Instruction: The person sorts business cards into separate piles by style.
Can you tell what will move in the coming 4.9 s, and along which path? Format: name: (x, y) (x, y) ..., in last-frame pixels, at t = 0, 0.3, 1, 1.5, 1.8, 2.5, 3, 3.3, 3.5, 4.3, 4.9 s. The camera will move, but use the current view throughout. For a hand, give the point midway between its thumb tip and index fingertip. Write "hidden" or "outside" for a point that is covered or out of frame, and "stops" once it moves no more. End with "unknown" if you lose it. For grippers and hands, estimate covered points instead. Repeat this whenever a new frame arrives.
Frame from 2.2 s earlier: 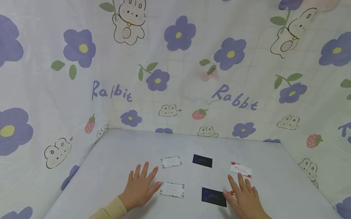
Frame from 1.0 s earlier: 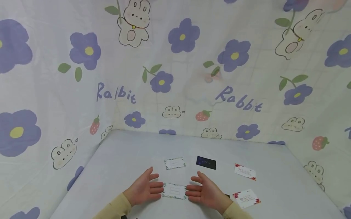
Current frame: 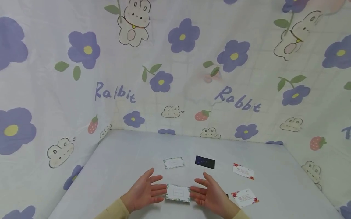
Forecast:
white business card with green leaf border: (178, 193) (181, 196) (187, 197) stops
left hand: (162, 167) (165, 169) (172, 171) (174, 172) (171, 169) (152, 156) unknown
right hand: (200, 170) (203, 172) (207, 173) (208, 174) (210, 174) (242, 170) (246, 173) (244, 171) (241, 168) (196, 142) (187, 145)

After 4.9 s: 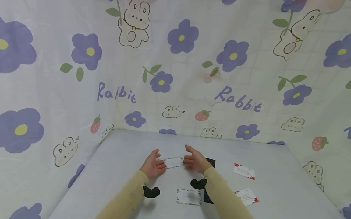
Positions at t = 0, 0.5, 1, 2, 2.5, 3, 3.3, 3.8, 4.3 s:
white business card with green leaf border: (174, 162) (175, 162) (180, 170) (189, 185) (188, 192) (189, 195) (189, 195) stops
left hand: (163, 149) (163, 148) (167, 153) (174, 164) (174, 170) (175, 173) (175, 173) (167, 168) (161, 166)
right hand: (188, 144) (190, 144) (197, 151) (208, 165) (206, 171) (205, 175) (205, 175) (218, 171) (237, 170)

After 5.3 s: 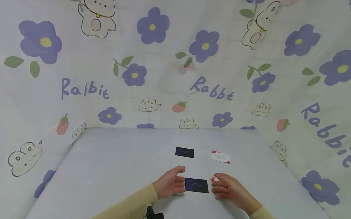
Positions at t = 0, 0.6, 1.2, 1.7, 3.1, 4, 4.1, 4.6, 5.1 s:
left hand: (187, 164) (187, 165) (181, 162) (180, 166) (177, 163) (146, 163) stops
right hand: (215, 168) (213, 168) (212, 165) (210, 168) (217, 170) (239, 172) (238, 172) (236, 172) (234, 172)

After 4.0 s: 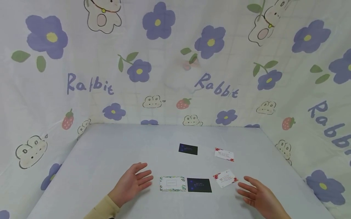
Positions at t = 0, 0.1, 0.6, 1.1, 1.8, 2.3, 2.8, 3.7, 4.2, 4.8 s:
dark navy business card: (188, 149) (188, 149) (188, 149) (188, 149) (188, 149) (188, 149) (190, 150) (189, 151) (191, 155) (194, 172)
left hand: (150, 159) (150, 159) (149, 159) (148, 160) (163, 145) (180, 135) (182, 135) (182, 135) (182, 137) (183, 153)
right hand: (243, 170) (242, 170) (239, 170) (237, 170) (219, 152) (205, 137) (204, 138) (204, 139) (207, 140) (211, 154)

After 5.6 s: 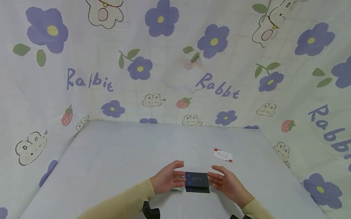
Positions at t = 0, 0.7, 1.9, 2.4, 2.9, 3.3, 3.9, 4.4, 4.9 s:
left hand: (186, 159) (187, 164) (178, 159) (165, 157) (165, 158) (169, 158) (196, 165) (212, 164) (212, 164)
right hand: (213, 161) (212, 165) (224, 166) (237, 171) (239, 172) (240, 171) (240, 164) (230, 158) (230, 159)

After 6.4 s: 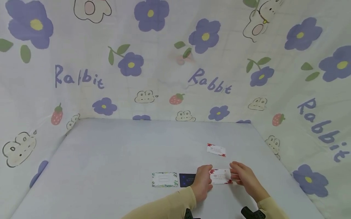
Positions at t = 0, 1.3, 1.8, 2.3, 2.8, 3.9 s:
left hand: (210, 161) (204, 162) stops

